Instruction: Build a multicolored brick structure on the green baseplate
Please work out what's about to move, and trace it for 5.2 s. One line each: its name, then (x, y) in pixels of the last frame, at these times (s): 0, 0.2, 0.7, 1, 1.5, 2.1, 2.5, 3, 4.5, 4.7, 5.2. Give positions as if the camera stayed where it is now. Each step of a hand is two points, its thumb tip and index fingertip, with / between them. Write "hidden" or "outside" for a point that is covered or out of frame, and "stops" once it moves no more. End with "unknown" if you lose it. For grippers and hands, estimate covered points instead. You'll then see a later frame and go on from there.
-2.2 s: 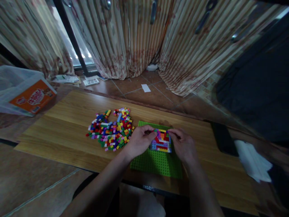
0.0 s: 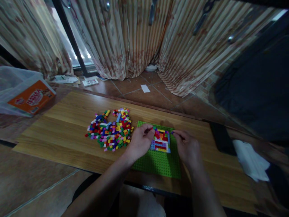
long red brick: (157, 134) (158, 135) (158, 135) (158, 135) (160, 136) (161, 139) (156, 133) (156, 133) (156, 134) (157, 134) (161, 138)
small dark blue brick: hidden hidden hidden hidden (158, 129) (162, 131) (174, 132) (167, 133) stops
small green brick: (154, 128) (155, 128) (156, 129) (156, 129) (160, 128) (161, 131) hidden hidden hidden hidden (161, 131)
left hand: (155, 131)/(156, 134) (156, 131)/(156, 134) (156, 132)/(157, 135) (156, 132)/(158, 135) (159, 133)/(161, 132) (160, 132)/(163, 135) (154, 127)/(155, 128) (154, 127)/(156, 129) (154, 129)/(156, 131) (155, 130)/(157, 131) (159, 134)/(163, 132)
right hand: (176, 133)/(172, 133) (173, 133)/(168, 133) (171, 133)/(167, 133) (170, 133)/(167, 133) (166, 134)/(163, 132) (164, 135)/(160, 134) (177, 134)/(173, 132) (169, 134)/(166, 134) (167, 132)/(166, 131) (167, 132)/(166, 131) (166, 133)/(163, 132)

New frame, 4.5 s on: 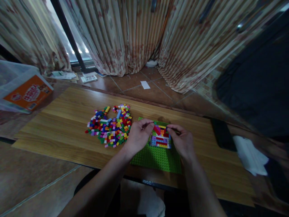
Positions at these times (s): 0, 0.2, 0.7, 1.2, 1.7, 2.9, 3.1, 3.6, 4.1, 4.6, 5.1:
long red brick: (157, 130) (158, 130) (161, 134) (164, 135) (158, 130) (158, 130) (158, 130) (158, 130) (165, 135) (177, 135) (171, 133)
small green brick: hidden hidden (162, 127) (168, 128) (173, 131) (171, 128) (169, 128) stops
left hand: (155, 124)/(157, 127) (155, 125)/(158, 127) (160, 130)/(164, 127) (162, 131)/(165, 129) (155, 126)/(158, 124) (155, 126)/(158, 125) (154, 126)/(158, 125) (155, 127)/(158, 125) (164, 133)/(168, 130) (156, 126)/(157, 122) (155, 131)/(155, 126)
right hand: (168, 128)/(166, 127) (167, 128)/(166, 127) (167, 129)/(164, 128) (171, 129)/(169, 128) (174, 131)/(171, 132) (171, 126)/(171, 126) (169, 127)/(168, 127) (172, 126)/(170, 126) (167, 138)/(164, 136) (175, 138)/(174, 138) (171, 136)/(171, 136)

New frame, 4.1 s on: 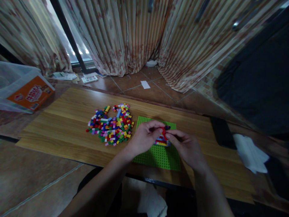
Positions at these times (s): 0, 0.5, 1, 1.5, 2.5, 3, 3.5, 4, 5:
long red brick: (164, 133) (176, 133) (171, 131) stops
left hand: (163, 131)/(166, 128) (155, 124)/(156, 121) (154, 129)/(155, 125) (153, 130)/(154, 125) (152, 129)/(154, 125) (154, 129)/(155, 125) (130, 122)/(135, 123) (124, 128)/(129, 126) (124, 122)/(125, 122)
right hand: (166, 136)/(163, 134) (174, 136)/(173, 137) (170, 135)/(170, 134) (167, 132)/(169, 132) (166, 130)/(168, 131) (170, 126)/(168, 129) (172, 128)/(171, 128) (172, 129)/(171, 128) (179, 126)/(177, 125)

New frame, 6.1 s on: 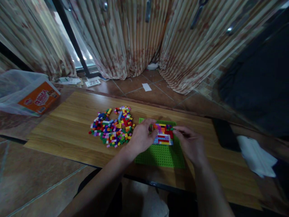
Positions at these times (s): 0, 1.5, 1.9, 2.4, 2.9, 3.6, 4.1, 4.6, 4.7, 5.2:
left hand: (157, 131)/(157, 124) (156, 134)/(159, 127) (145, 124)/(148, 118) (119, 118)/(125, 115) (130, 119)/(131, 118) (125, 116)/(126, 113) (130, 113)/(132, 112) (119, 114)/(122, 116) (114, 112)/(118, 110) (109, 113)/(110, 112)
right hand: (175, 130)/(172, 129) (169, 129)/(168, 127) (176, 126)/(177, 125) (176, 128)/(178, 126) (175, 128)/(177, 127) (173, 129)/(174, 127) stops

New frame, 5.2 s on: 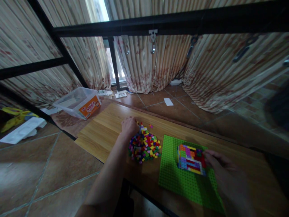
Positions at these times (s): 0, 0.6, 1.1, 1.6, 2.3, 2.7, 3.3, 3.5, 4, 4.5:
long yellow brick: hidden hidden hidden (193, 152) (213, 154) (202, 157) (190, 156) stops
left hand: (136, 125)/(137, 123) (141, 127)/(140, 126) (142, 124)/(143, 123) (192, 156)/(192, 160) (185, 146)/(184, 151) (181, 146)/(182, 148) (183, 151)/(183, 149) stops
right hand: (205, 154)/(204, 152) (205, 153)/(204, 152) (206, 153)/(205, 151) (199, 159)/(196, 152) (214, 158)/(212, 155) (204, 159)/(202, 157) (192, 156)/(191, 154) (191, 155)/(190, 154) (195, 154)/(193, 152) (194, 154)/(193, 152)

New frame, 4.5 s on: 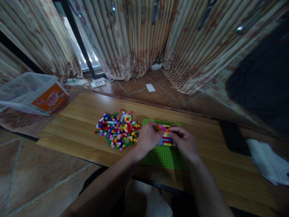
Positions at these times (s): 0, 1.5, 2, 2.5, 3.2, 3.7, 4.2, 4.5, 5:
long yellow brick: (166, 133) (172, 134) stops
white brick: hidden hidden hidden (149, 124) (161, 129) (163, 130) (165, 126) (163, 128) (184, 126)
small lavender brick: hidden hidden hidden (147, 121) (160, 126) (159, 127) hidden hidden hidden
small yellow brick: hidden hidden hidden (149, 128) (157, 131) (163, 134) (158, 136) (154, 137) (151, 133)
left hand: (162, 131)/(159, 129) (129, 115)/(126, 113) (126, 118)/(127, 115) (150, 126)/(151, 124) (162, 132)/(164, 126) (159, 131)/(165, 127) (167, 130)/(164, 135) (164, 133)/(161, 137) (160, 126)/(157, 132)
right hand: (169, 132)/(168, 130) (174, 130)/(174, 129) (174, 130)/(174, 129) (175, 129)/(173, 126) (164, 132)/(163, 129) (167, 130)/(166, 128) (169, 129)/(168, 126) (166, 133)/(163, 128) (188, 127)/(185, 126)

